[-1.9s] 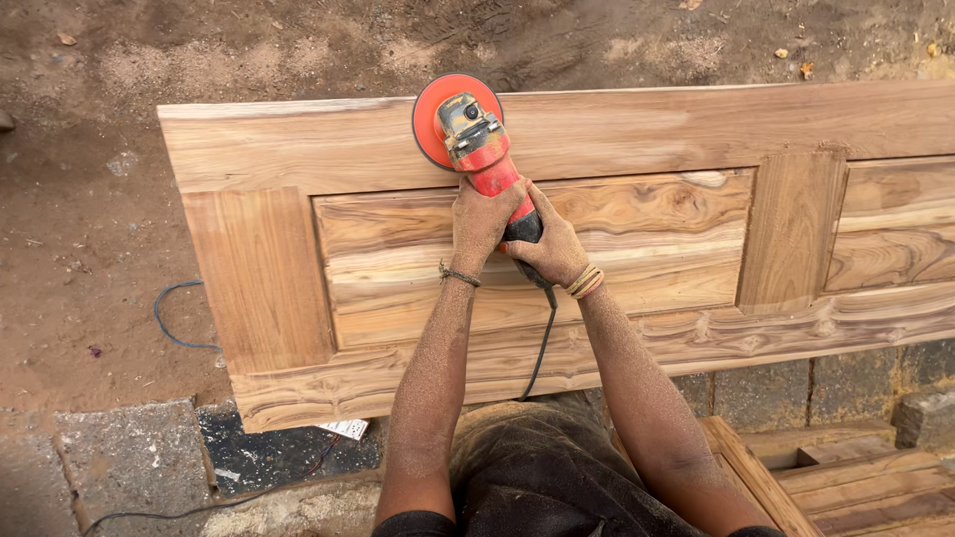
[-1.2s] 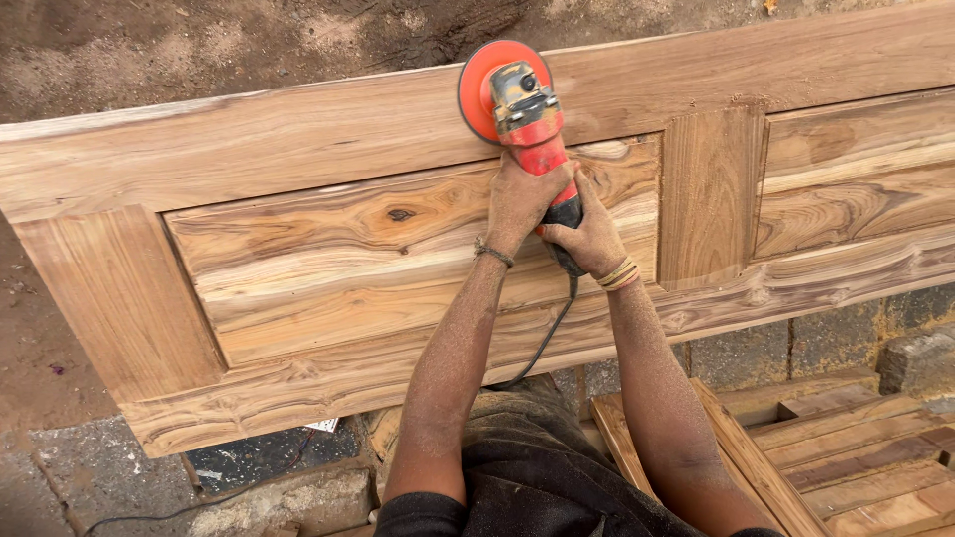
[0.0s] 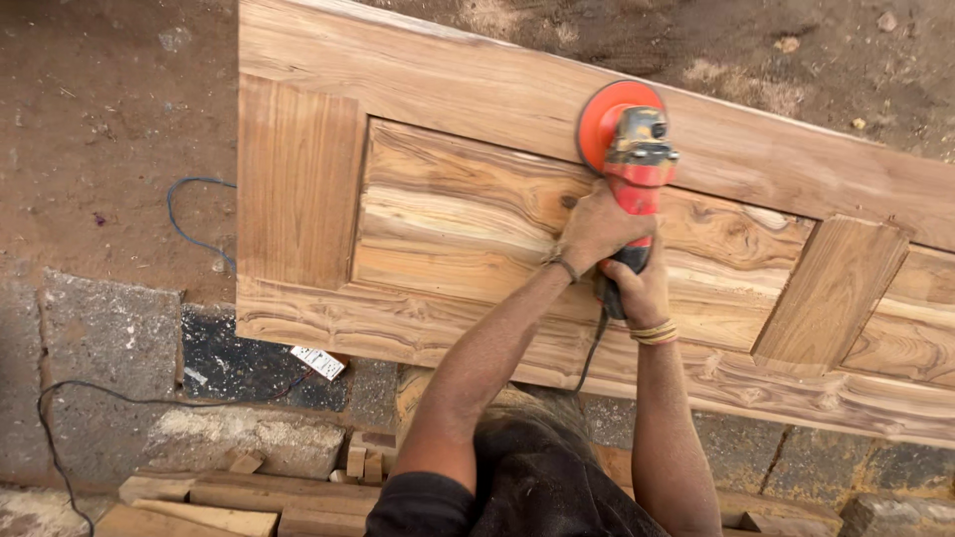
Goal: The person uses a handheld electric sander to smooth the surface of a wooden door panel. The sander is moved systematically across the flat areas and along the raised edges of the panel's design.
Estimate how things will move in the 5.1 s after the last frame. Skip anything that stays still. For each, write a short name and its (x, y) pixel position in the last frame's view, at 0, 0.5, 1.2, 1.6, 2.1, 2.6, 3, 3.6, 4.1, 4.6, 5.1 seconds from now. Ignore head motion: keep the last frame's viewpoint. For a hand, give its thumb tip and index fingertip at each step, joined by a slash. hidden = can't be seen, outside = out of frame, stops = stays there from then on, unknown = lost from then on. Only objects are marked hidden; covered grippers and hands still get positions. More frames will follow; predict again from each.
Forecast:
red corded electric disc sander: (636, 179) (479, 176) (769, 253) (879, 294) (912, 290) (878, 300) (900, 320) (877, 303) (726, 234) (667, 204) (786, 228)
left hand: (653, 222)/(614, 194) (517, 197)/(490, 177) (805, 286)/(762, 251) (896, 326)/(844, 285) (943, 328)/(909, 286) (898, 339)/(882, 286) (915, 364)/(888, 311) (906, 343)/(859, 293) (760, 255)/(707, 227) (707, 219)/(660, 198) (833, 250)/(785, 220)
right hand: (605, 263)/(633, 220) (498, 262)/(523, 192) (744, 324)/(785, 279) (844, 348)/(864, 323) (717, 405)/(727, 377) (620, 386)/(612, 385) (899, 457)/(902, 410) (835, 379)/(857, 324) (724, 322)/(738, 249) (683, 282)/(698, 205) (781, 304)/(801, 238)

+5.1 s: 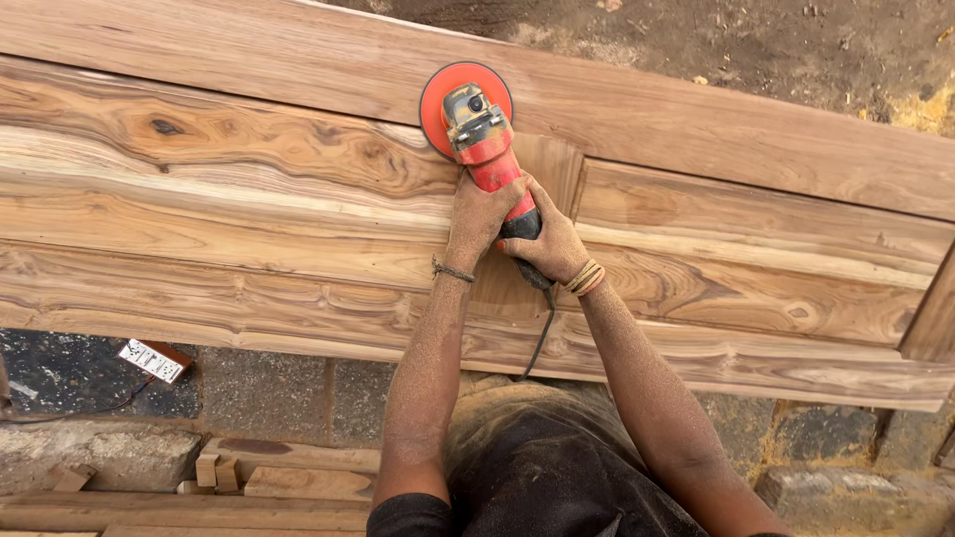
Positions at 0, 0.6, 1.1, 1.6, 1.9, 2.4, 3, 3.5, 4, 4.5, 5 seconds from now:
red corded electric disc sander: (491, 161) (606, 199) (712, 222) (796, 253) (671, 214) (452, 173) (510, 171) (646, 202) (461, 173) (628, 196) (788, 226)
left hand: (526, 179)/(494, 154) (640, 224)/(597, 198) (741, 250)/(704, 217) (811, 287)/(762, 253) (690, 248)/(641, 219) (480, 196)/(460, 174) (544, 193)/(518, 173) (680, 228)/(639, 200) (500, 192)/(482, 183) (666, 219)/(629, 195) (818, 249)/(772, 225)
right hand: (504, 247)/(529, 175) (603, 275)/(632, 215) (693, 291)/(713, 252) (762, 305)/(777, 278) (646, 283)/(667, 247) (450, 253)/(476, 200) (516, 251)/(545, 188) (632, 276)/(660, 226) (486, 258)/(503, 190) (622, 271)/(653, 218) (772, 289)/(786, 254)

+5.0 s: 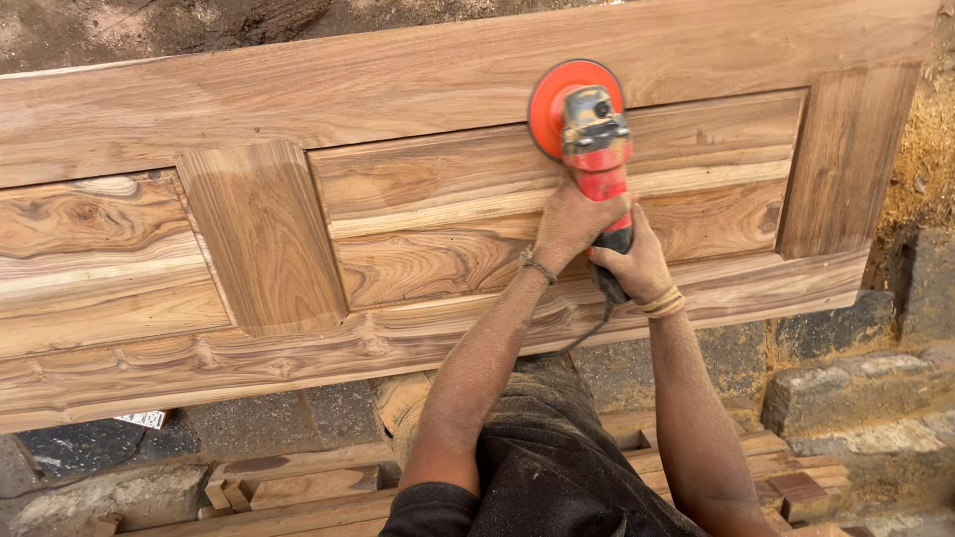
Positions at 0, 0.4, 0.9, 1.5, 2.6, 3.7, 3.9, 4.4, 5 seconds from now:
red corded electric disc sander: (600, 170) (752, 170) (613, 166) (278, 180) (459, 130) (561, 114) (438, 124) (151, 181) (118, 190)
left hand: (630, 192)/(592, 170) (769, 206)/(714, 175) (643, 204)/(591, 177) (311, 206)/(285, 189) (493, 151)/(460, 135) (597, 147)/(542, 129) (472, 156)/(431, 139) (174, 190)/(173, 177) (151, 196)/(148, 188)
right hand: (590, 251)/(611, 202) (714, 236)/(724, 213) (591, 246)/(606, 208) (290, 268)/(296, 212) (471, 219)/(495, 153) (548, 195)/(560, 158) (429, 212)/(442, 161) (204, 262)/(219, 184) (168, 268)/(179, 193)

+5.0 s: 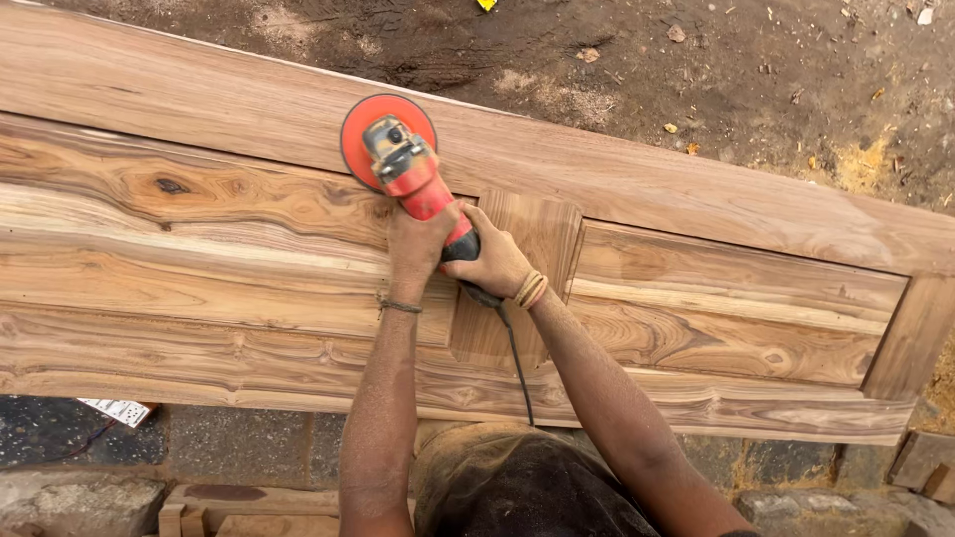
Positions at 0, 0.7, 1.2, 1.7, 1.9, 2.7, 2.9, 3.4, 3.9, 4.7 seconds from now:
red corded electric disc sander: (419, 189) (543, 175) (638, 191) (718, 199) (754, 205) (883, 250) (896, 264) (766, 249) (579, 224) (805, 271)
left hand: (460, 204)/(431, 193) (583, 194)/(542, 178) (680, 211)/(630, 192) (758, 221)/(704, 203) (799, 225)/(745, 204) (912, 278)/(843, 250) (913, 296)/(851, 270) (793, 280)/(738, 250) (612, 235)/(578, 230) (843, 294)/(803, 281)
right hand: (446, 269)/(460, 204) (558, 255)/(574, 195) (644, 265)/(663, 210) (716, 270)/(730, 226) (748, 273)/(768, 224) (871, 304)/(878, 274) (880, 314)/(880, 290) (753, 313)/(759, 278) (600, 294)/(609, 232) (803, 335)/(808, 290)

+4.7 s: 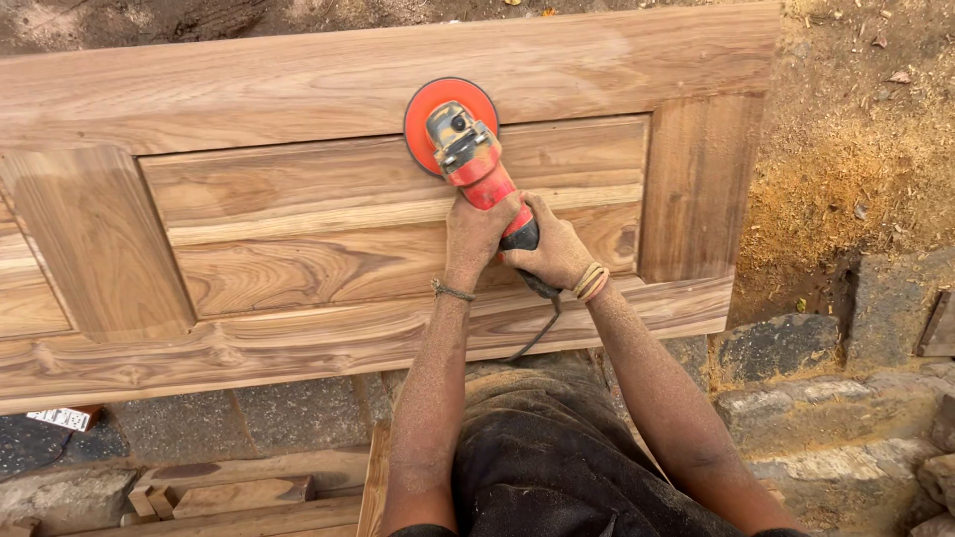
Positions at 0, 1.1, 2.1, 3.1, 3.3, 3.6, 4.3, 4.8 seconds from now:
red corded electric disc sander: (483, 176) (766, 178) (701, 190) (689, 186) (624, 195) (475, 234) (481, 318) (675, 340)
left hand: (519, 195)/(498, 188) (794, 213)/(729, 184) (741, 221)/(684, 190) (722, 223)/(662, 199) (658, 223)/(608, 198) (508, 261)/(481, 236) (520, 348)/(508, 301) (710, 367)/(686, 322)
right hand: (503, 259)/(521, 197) (731, 249)/(752, 213) (677, 264)/(706, 229) (666, 261)/(681, 232) (606, 269)/(626, 230) (480, 317)/(508, 257) (589, 393)/(598, 374) (737, 403)/(734, 361)

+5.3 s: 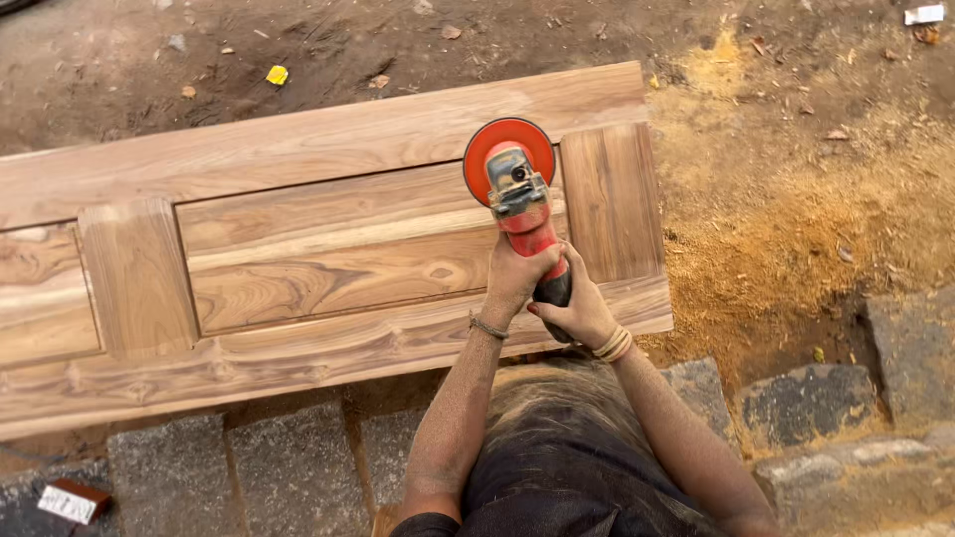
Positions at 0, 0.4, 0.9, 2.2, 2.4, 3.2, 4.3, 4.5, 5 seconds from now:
red corded electric disc sander: (530, 230) (565, 201) (611, 167) (504, 176) (591, 165) (412, 190) (328, 195) (381, 187) (476, 178)
left hand: (556, 242)/(530, 216) (582, 211)/(574, 199) (633, 183)/(597, 179) (525, 184)/(515, 176) (615, 180)/(584, 174) (428, 199)/(410, 200) (351, 199)/(345, 198) (405, 190)/(395, 190) (500, 182)/(481, 179)
right hand: (528, 301)/(558, 231) (554, 263)/(587, 206) (595, 222)/(618, 192) (509, 233)/(531, 196) (577, 218)/(598, 186) (404, 242)/(428, 211) (349, 243)/(361, 193) (399, 236)/(412, 188) (486, 232)/(503, 186)

